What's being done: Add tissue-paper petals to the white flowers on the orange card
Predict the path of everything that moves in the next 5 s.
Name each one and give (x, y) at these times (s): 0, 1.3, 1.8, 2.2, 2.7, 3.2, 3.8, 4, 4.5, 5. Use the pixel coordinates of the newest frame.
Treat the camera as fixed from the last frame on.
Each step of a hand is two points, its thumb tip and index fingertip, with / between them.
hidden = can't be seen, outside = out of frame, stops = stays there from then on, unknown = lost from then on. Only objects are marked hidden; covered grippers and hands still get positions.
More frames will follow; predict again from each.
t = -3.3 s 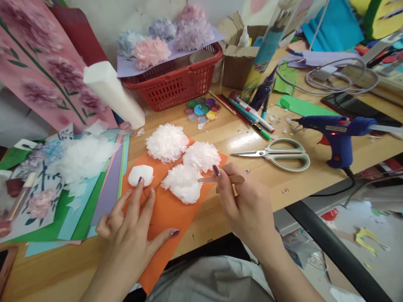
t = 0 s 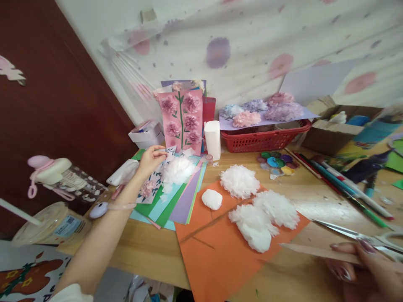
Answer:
thin wooden stick: hidden (332, 265) (317, 245) (317, 242) (343, 258) (310, 245) (368, 272) (395, 287) (314, 252) (320, 244)
white tissue-paper petal: (169, 155) (254, 219) hidden hidden hidden hidden hidden hidden hidden hidden
left hand: (170, 152)/(168, 148) (255, 224)/(258, 211) (225, 257)/(223, 216) (223, 259)/(220, 216) (224, 258)/(223, 216) (223, 253)/(222, 215) (225, 254)/(225, 218) (224, 253)/(226, 218) stops

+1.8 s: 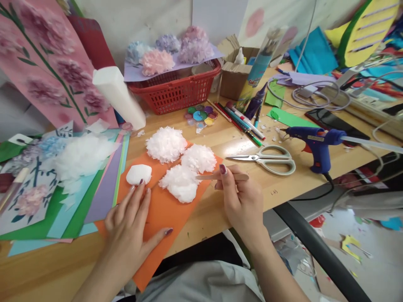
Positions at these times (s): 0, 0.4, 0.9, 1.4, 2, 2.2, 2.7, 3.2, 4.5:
thin wooden stick: (222, 177) (223, 174) (236, 179) (217, 180) (248, 181) (258, 184) (218, 184) (224, 175) (247, 183)
left hand: (164, 221)/(151, 187) (163, 222)/(150, 188) (163, 221)/(151, 188) (162, 219)/(151, 187) (163, 218)/(154, 188) (162, 218)/(154, 188) (162, 217)/(155, 187) (160, 217)/(153, 187) (170, 244)/(166, 206)
right hand: (222, 170)/(212, 180) (224, 167)/(214, 181) (243, 168)/(225, 177) (217, 175)/(209, 184) (260, 171)/(238, 179) (267, 174)/(242, 179) (220, 179)/(208, 188) (228, 163)/(220, 185) (259, 169)/(236, 178)

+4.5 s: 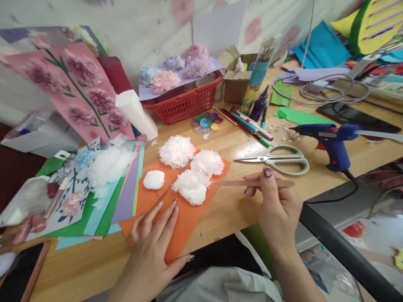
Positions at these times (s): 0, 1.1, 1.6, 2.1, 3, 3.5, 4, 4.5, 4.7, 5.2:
thin wooden stick: (253, 184) hidden hidden (249, 190) (255, 190) (259, 194) (249, 194) (231, 186) (229, 186) (227, 189)
white tissue-paper petal: hidden hidden hidden hidden (159, 148) (154, 152) (198, 192) (191, 189) hidden hidden
left hand: (185, 246)/(179, 208) (84, 183)/(93, 179) (114, 155)/(115, 156) (105, 156)/(99, 150) (153, 153)/(153, 147) (150, 157)/(152, 159) (198, 197)/(197, 205) (190, 190)/(192, 190) (178, 203)/(176, 189) (173, 220)/(161, 202)

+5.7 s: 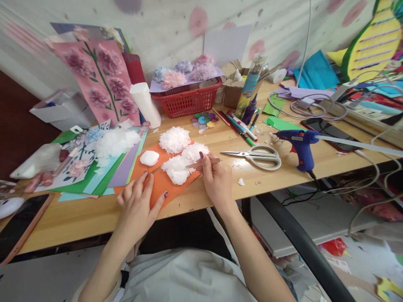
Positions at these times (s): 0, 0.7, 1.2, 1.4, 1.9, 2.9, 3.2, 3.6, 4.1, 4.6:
thin wooden stick: (203, 164) (213, 162) (211, 162) (210, 162) (213, 164) (214, 163) stops
left hand: (160, 192)/(152, 176) (160, 192)/(152, 177) (159, 192)/(152, 177) (159, 192)/(154, 177) (160, 191)/(154, 176) (160, 195)/(155, 176) (159, 195)/(155, 177) (132, 178)/(141, 178) (135, 137)/(133, 134) (134, 135)/(136, 135)
right hand: (203, 155)/(197, 166) (218, 151)/(206, 162) (216, 152)/(204, 163) (215, 152)/(204, 160) (219, 151)/(209, 171) (220, 150)/(213, 170) (218, 148)/(211, 171) (219, 149)/(216, 169) (218, 149)/(216, 168) (217, 150)/(214, 171)

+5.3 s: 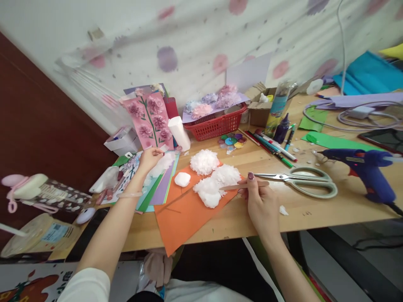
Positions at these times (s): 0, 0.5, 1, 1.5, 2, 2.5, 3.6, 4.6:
thin wooden stick: (244, 185) (244, 187) (244, 187) (254, 192) (259, 192) (256, 191) (235, 191) (254, 191)
white tissue-paper petal: hidden hidden (156, 169) (218, 217) (220, 187) (221, 187) hidden hidden
right hand: (252, 173)/(239, 187) (251, 173)/(238, 187) (251, 173)/(238, 187) (271, 174)/(248, 190) (274, 177)/(247, 190) (269, 179)/(245, 191) (235, 182)/(227, 192) (266, 177)/(242, 190)

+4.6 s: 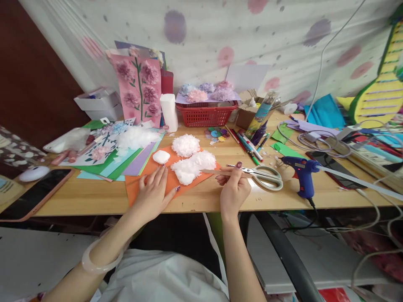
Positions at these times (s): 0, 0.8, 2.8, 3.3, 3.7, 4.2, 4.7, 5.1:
thin wooden stick: (227, 173) (209, 166) (174, 182) (154, 191) (151, 186) (148, 181) (148, 182) (150, 183)
blue hot glue gun: (304, 171) (304, 171) hidden hidden (196, 172) (195, 172) (195, 172) (197, 175)
left hand: (173, 185)/(165, 169) (163, 180)/(171, 168) (169, 188)/(179, 184) (157, 187)/(162, 194) unknown
right hand: (240, 162)/(217, 172) (215, 155)/(206, 167) unknown

